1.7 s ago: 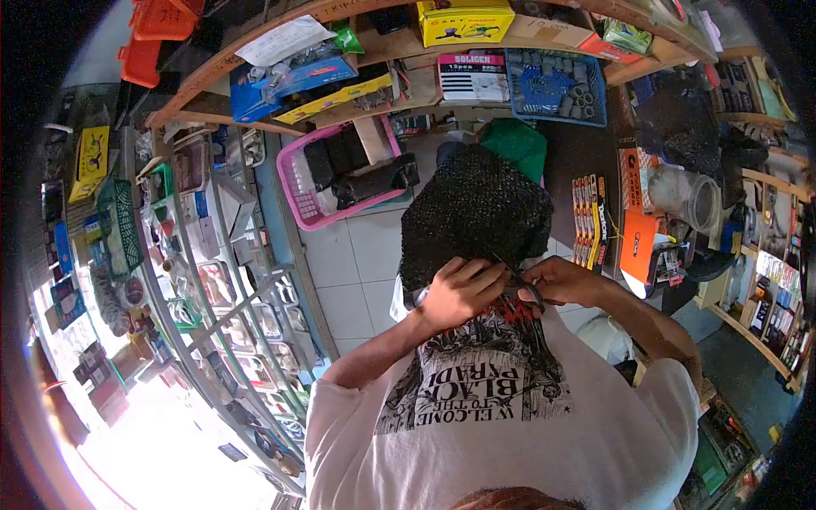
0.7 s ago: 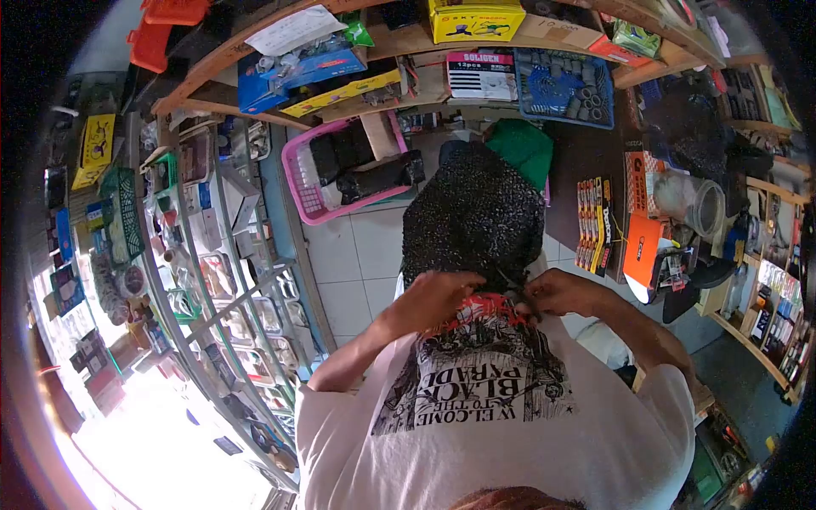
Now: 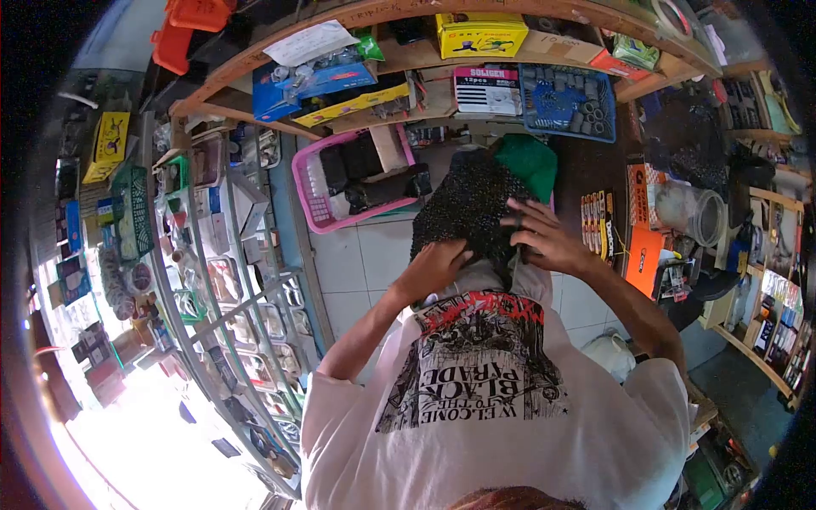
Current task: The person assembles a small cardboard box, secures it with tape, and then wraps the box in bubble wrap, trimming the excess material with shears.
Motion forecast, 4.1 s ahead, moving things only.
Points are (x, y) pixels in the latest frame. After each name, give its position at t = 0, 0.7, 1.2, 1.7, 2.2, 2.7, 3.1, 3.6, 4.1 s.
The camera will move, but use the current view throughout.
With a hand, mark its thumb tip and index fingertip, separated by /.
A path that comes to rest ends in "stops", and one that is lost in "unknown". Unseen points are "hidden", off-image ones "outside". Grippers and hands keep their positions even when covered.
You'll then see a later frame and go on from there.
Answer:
black bubble wrap sheet: (472, 217) (419, 158) (480, 190) (484, 206) (498, 215) (493, 219) (497, 222) (494, 222) (493, 231)
black-handled scissors: (520, 242) (528, 106) (590, 197) (558, 297) (552, 273) (547, 273) (546, 276) (540, 276) (535, 281)
left hand: (471, 256)/(462, 251) (398, 98)/(383, 97) (475, 259)/(492, 239) (503, 292)/(516, 271) (511, 296)/(522, 281) (512, 312)/(525, 287) (509, 313)/(525, 291) (508, 312)/(526, 292) (452, 220)/(454, 208)
right hand: (526, 253)/(517, 242) (512, 132)/(513, 99) (578, 207)/(580, 177) (559, 287)/(555, 315) (551, 275)/(558, 295) (543, 283)/(552, 299) (542, 282)/(552, 299) (535, 282)/(546, 294) (525, 285)/(539, 295)

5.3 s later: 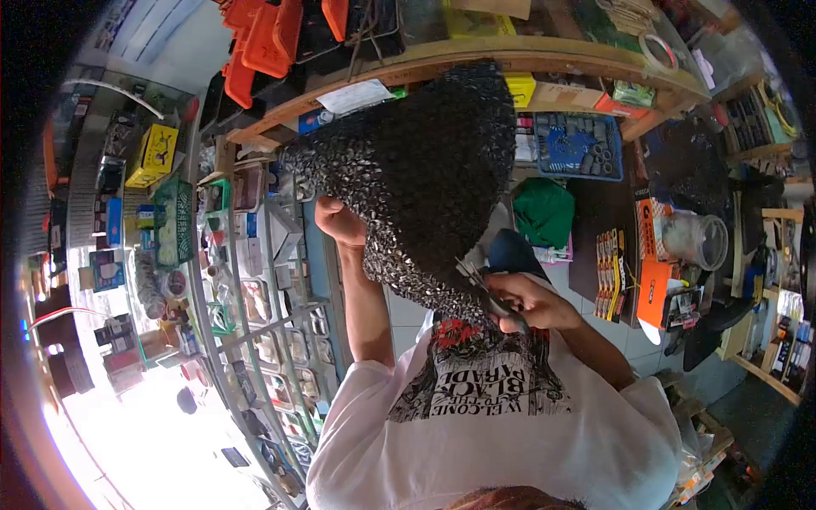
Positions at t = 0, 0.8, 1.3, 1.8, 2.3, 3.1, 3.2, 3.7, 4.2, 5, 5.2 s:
black bubble wrap sheet: (418, 185) (473, 175) (490, 207) (499, 213) (503, 225) (508, 226) (508, 227) (515, 252) (466, 217) (472, 224) (465, 236)
black-handled scissors: (493, 296) (534, 282) (541, 286) (555, 290) (569, 296) (569, 293) (565, 293) (561, 304) (597, 300) (551, 275) (540, 286)
left hand: (330, 214)/(344, 152) (381, 211)/(387, 148) (448, 230)/(436, 169) (452, 253)/(441, 191) (452, 258)/(437, 199) (463, 285)/(452, 210) (465, 288)/(455, 216) (492, 286)/(481, 243) (460, 228)/(449, 201) (467, 261)/(460, 230) (464, 258)/(463, 236)
right hand: (495, 330)/(477, 303) (531, 324)/(510, 277) (538, 329)/(524, 293) (551, 331)/(546, 294) (572, 340)/(557, 300) (572, 340)/(549, 290) (565, 337)/(554, 298) (563, 328)/(552, 289) (605, 346)/(579, 310) (568, 301)/(544, 295) (551, 314)/(532, 300)

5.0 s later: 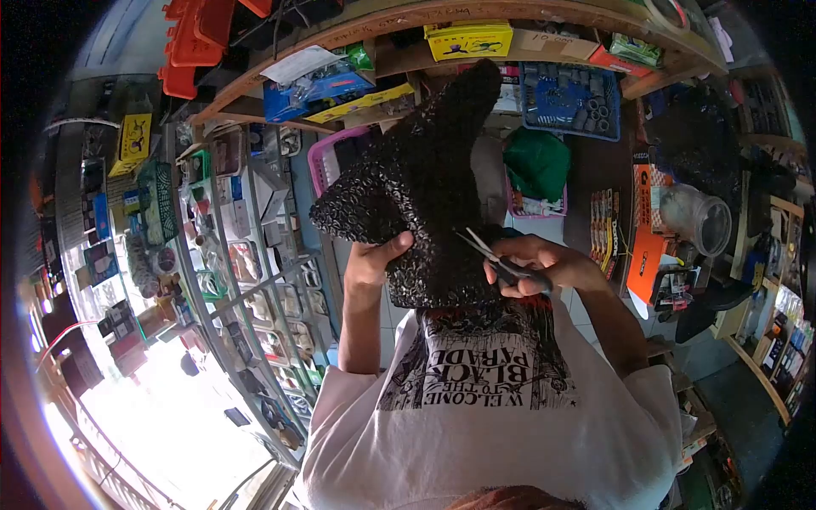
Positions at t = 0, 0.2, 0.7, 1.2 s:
black bubble wrap sheet: (418, 198) (412, 210) (415, 235) (422, 222)
black-handled scissors: (501, 261) (491, 271) (482, 274) (503, 272)
left hand: (411, 239)/(405, 204) (411, 235)/(410, 210) (421, 241)/(422, 223) (424, 231)/(422, 210)
right hand: (515, 295)/(494, 281) (499, 305)/(483, 283) (483, 299)/(468, 274) (513, 312)/(485, 270)

